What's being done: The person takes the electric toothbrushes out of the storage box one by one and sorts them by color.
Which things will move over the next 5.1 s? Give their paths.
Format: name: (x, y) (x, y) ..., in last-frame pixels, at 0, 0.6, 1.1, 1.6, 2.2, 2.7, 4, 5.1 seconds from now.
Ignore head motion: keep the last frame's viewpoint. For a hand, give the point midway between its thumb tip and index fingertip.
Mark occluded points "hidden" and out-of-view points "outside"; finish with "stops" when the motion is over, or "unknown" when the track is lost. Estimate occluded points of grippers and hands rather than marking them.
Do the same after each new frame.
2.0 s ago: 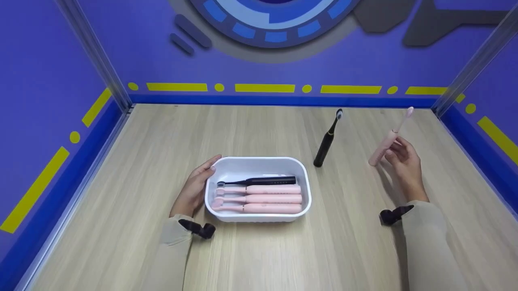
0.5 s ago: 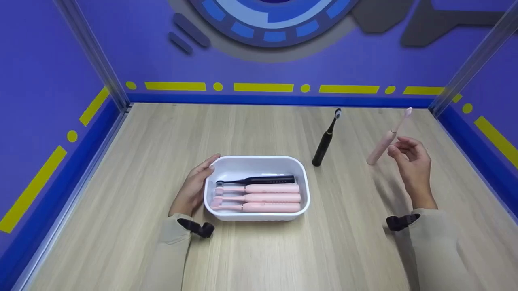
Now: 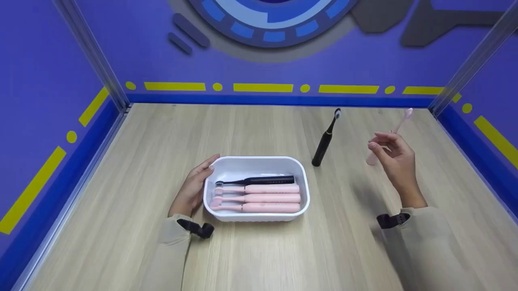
right hand: (375, 144) (336, 156) (306, 169) (282, 178) (271, 180) (264, 185) (265, 194) (267, 192)

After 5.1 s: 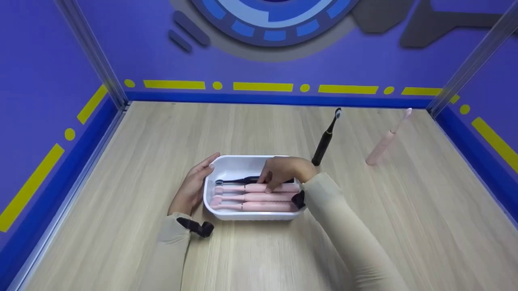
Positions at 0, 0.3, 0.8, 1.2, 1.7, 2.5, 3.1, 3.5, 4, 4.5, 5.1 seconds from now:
pink electric toothbrush: (260, 188) (260, 188) (260, 187) (261, 187) (261, 186) (264, 176) (271, 166) (275, 159) (284, 153) (298, 148) (311, 146)
right hand: (266, 191) (266, 191) (267, 191) (267, 191) (269, 189) (272, 181) (276, 171) (280, 166) (288, 161) (300, 156) (314, 156)

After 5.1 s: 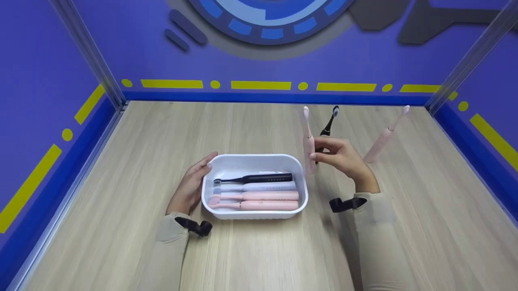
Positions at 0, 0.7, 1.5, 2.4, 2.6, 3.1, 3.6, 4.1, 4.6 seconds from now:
pink electric toothbrush: (309, 145) (325, 144) (341, 144) (362, 144) (365, 144) (372, 143) (382, 143) (390, 145) (394, 145)
right hand: (312, 154) (327, 153) (343, 153) (362, 151) (365, 151) (372, 150) (382, 150) (389, 151) (393, 151)

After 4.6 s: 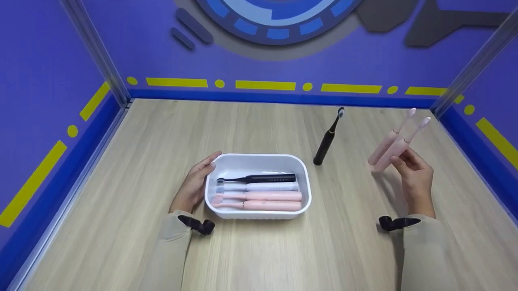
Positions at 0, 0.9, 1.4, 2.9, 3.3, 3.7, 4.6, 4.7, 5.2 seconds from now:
right hand: (397, 153) (400, 153) (400, 153) (398, 152) (397, 155) (402, 156) (418, 153) (419, 152) (416, 147)

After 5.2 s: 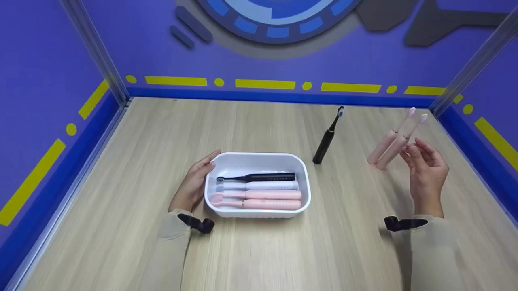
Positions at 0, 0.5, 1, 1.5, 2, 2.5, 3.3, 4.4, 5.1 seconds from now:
right hand: (415, 146) (388, 148) (370, 149) (342, 151) (315, 159) (293, 168) (274, 183) (267, 196) (266, 199)

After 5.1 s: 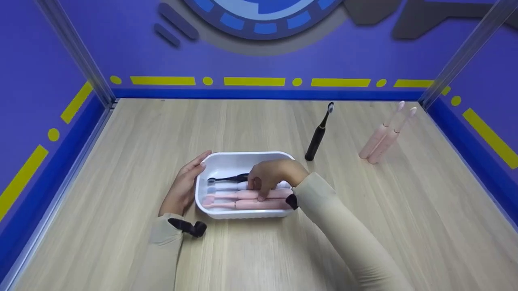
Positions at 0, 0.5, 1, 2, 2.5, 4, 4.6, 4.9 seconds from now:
pink electric toothbrush: (252, 195) (252, 195) (253, 194) (255, 194) (255, 194) (260, 175) (271, 166) (281, 160)
right hand: (259, 199) (260, 198) (261, 198) (265, 197) (265, 196) (269, 181) (277, 173) (286, 168)

